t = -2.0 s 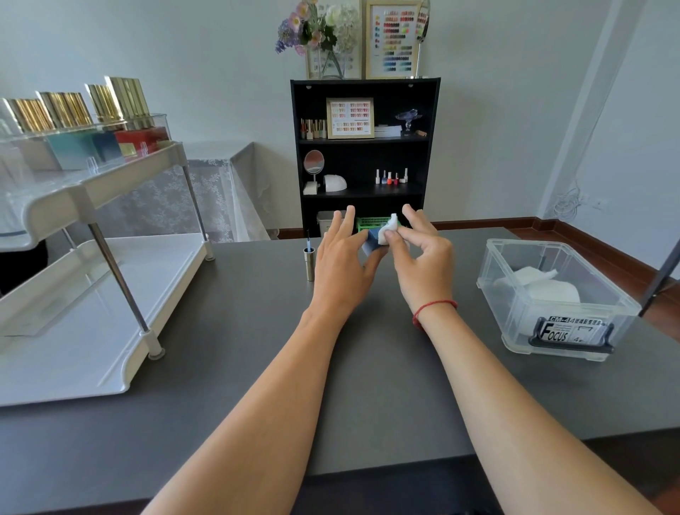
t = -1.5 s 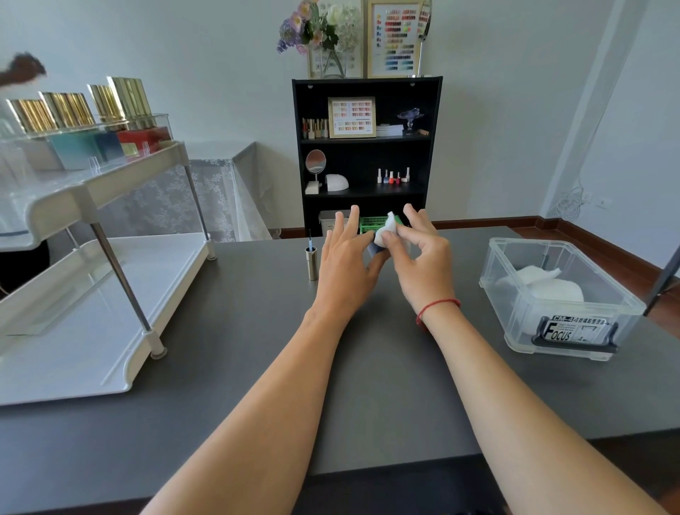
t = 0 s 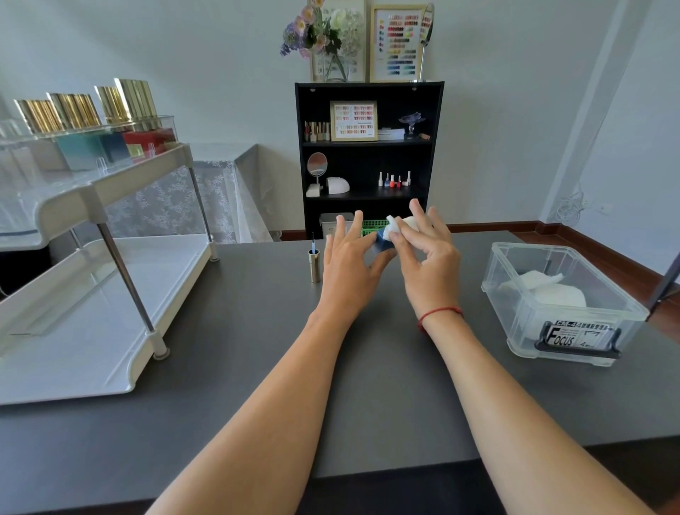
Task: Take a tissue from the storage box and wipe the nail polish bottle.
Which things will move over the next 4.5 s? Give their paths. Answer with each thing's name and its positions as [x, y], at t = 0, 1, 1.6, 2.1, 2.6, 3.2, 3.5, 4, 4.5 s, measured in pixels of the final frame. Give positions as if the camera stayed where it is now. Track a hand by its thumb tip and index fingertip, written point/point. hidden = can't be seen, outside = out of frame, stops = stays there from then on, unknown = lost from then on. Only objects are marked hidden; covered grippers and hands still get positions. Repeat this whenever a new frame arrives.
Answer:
crumpled white tissue: [394, 226] [399, 231] [392, 233] [404, 222] [395, 231] [420, 220] [399, 230] [408, 228] [395, 232]
right hand: [393, 232]/[395, 217] [400, 233]/[402, 225] [386, 236]/[391, 226] [400, 226]/[399, 221] [387, 235]/[394, 218] [417, 220]/[415, 209] [397, 230]/[394, 221] [407, 229]/[401, 222] [393, 233]/[391, 224]

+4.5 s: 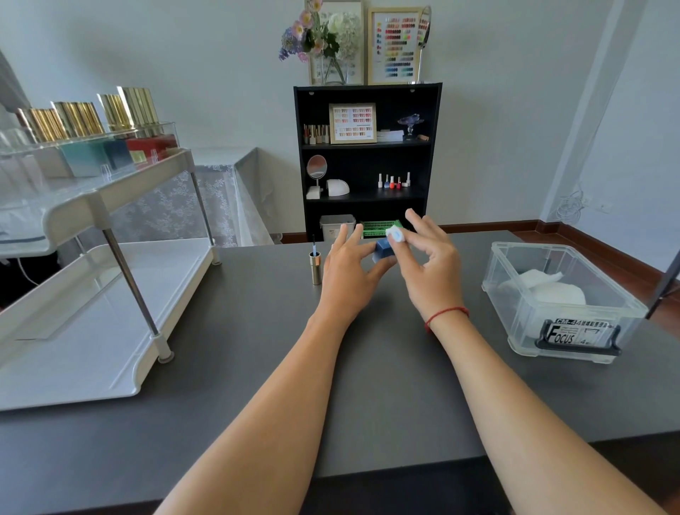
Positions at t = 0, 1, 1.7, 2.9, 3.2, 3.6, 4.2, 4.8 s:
right hand: [393, 234]/[391, 225] [390, 243]/[394, 230] [399, 243]/[391, 224] [410, 234]/[408, 224] [401, 242]/[396, 223] [401, 243]/[396, 228] stops

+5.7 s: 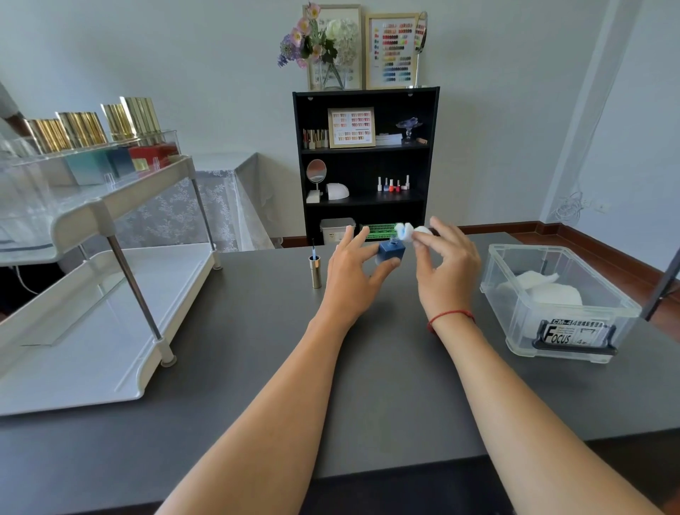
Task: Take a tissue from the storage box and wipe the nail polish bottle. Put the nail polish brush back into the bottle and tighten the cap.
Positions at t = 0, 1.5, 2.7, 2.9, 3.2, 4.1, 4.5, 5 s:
blue nail polish bottle: [390, 251] [389, 250] [371, 297] [366, 291] [354, 277] [342, 268] stops
gold nail polish brush cap: [316, 273] [316, 273] [316, 273] [316, 273] [315, 271] [314, 239] [315, 229] [320, 215]
crumpled white tissue: [410, 231] [408, 263] stops
left hand: [395, 257]/[389, 242] [395, 259]/[386, 238] [354, 289]/[340, 268] [317, 276]/[297, 262] [327, 279]/[312, 266] [325, 247]/[316, 237] [319, 228]/[317, 220] [323, 219]/[315, 194]
right hand: [419, 242]/[413, 232] [418, 247]/[414, 248] [381, 291]/[375, 285] [380, 283]/[373, 278] [366, 271]/[363, 266] [352, 262]/[349, 251] stops

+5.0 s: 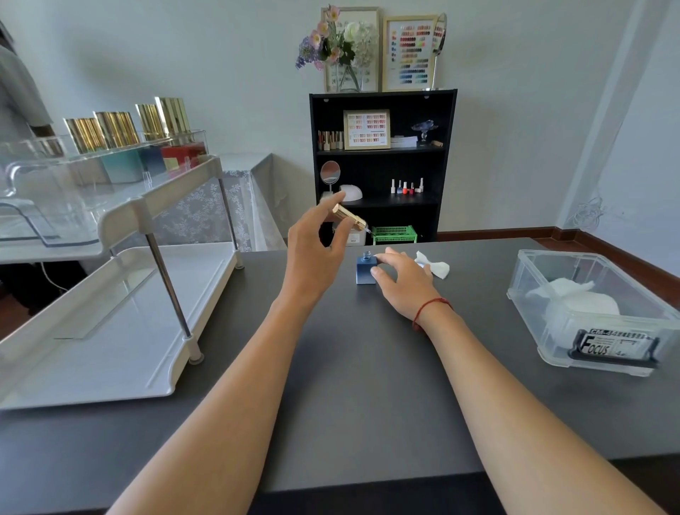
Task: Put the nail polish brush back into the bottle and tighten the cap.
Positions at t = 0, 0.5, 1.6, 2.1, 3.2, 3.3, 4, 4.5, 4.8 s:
gold nail polish brush cap: [350, 217] [352, 218] [365, 239] stops
left hand: [350, 220]/[343, 195] [352, 219]/[347, 206] [366, 240]/[362, 234] [368, 240]/[364, 226] [363, 243]/[364, 235] [361, 242]/[364, 232] [368, 245]/[362, 244] stops

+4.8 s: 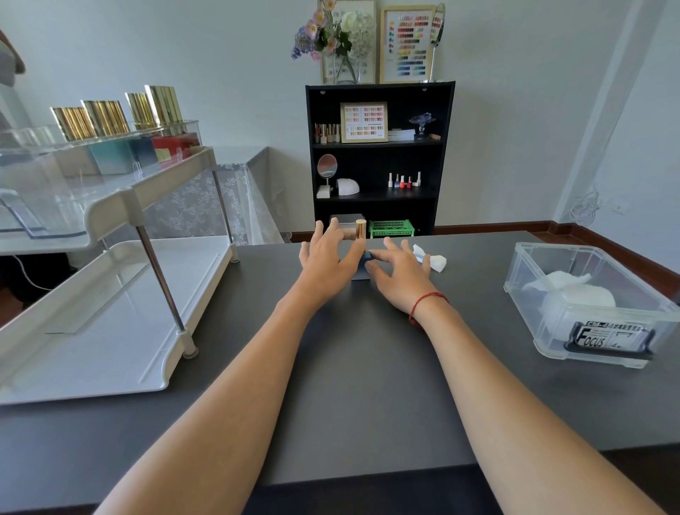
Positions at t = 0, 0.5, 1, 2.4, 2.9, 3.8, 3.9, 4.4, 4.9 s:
left hand: [360, 238]/[363, 234] [362, 238]/[362, 237] [354, 238]/[369, 244] [366, 242]/[360, 238] [357, 243]/[359, 243] [362, 245]/[364, 240] [361, 244]/[367, 241] [360, 247]/[365, 242] [363, 260]/[356, 240]
right hand: [368, 258]/[363, 248] [368, 259]/[367, 248] [365, 258]/[364, 249] [365, 259]/[364, 252] [365, 258]/[364, 253] [366, 258]/[362, 252] [366, 258]/[362, 252] [364, 261]/[362, 254] [375, 272]/[373, 268]

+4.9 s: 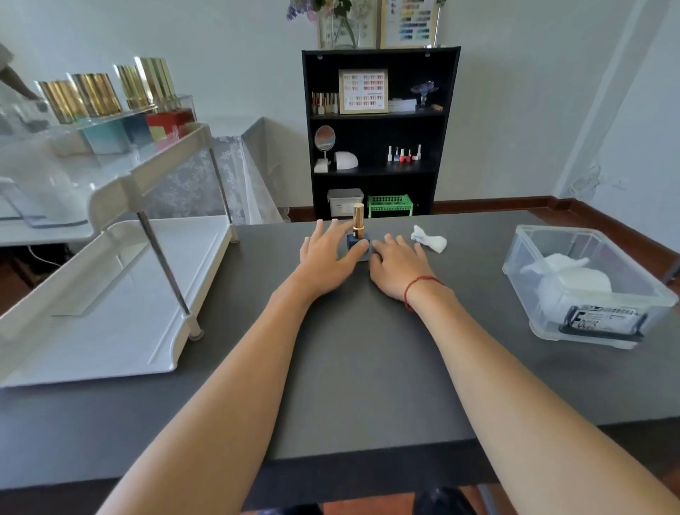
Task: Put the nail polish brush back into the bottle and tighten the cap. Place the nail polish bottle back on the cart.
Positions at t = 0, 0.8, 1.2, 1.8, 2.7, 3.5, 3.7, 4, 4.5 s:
blue nail polish bottle: [358, 245] [272, 23] [60, 72] [114, 131] [121, 121] stops
gold nail polish brush cap: [358, 218] outside [56, 43] [108, 108] [116, 99] [118, 94] stops
left hand: [364, 241]/[356, 221] [277, 9]/[278, 37] [53, 60]/[74, 66] [109, 122]/[124, 119] [105, 128]/[109, 122] [111, 127]/[112, 122] [112, 122]/[111, 122] [111, 120]/[115, 119] [116, 118]/[117, 117]
right hand: [375, 253]/[373, 248] [343, 98]/[348, 121] [150, 68]/[187, 93] [145, 107]/[180, 95] [138, 99]/[174, 93] [141, 103]/[179, 97] stops

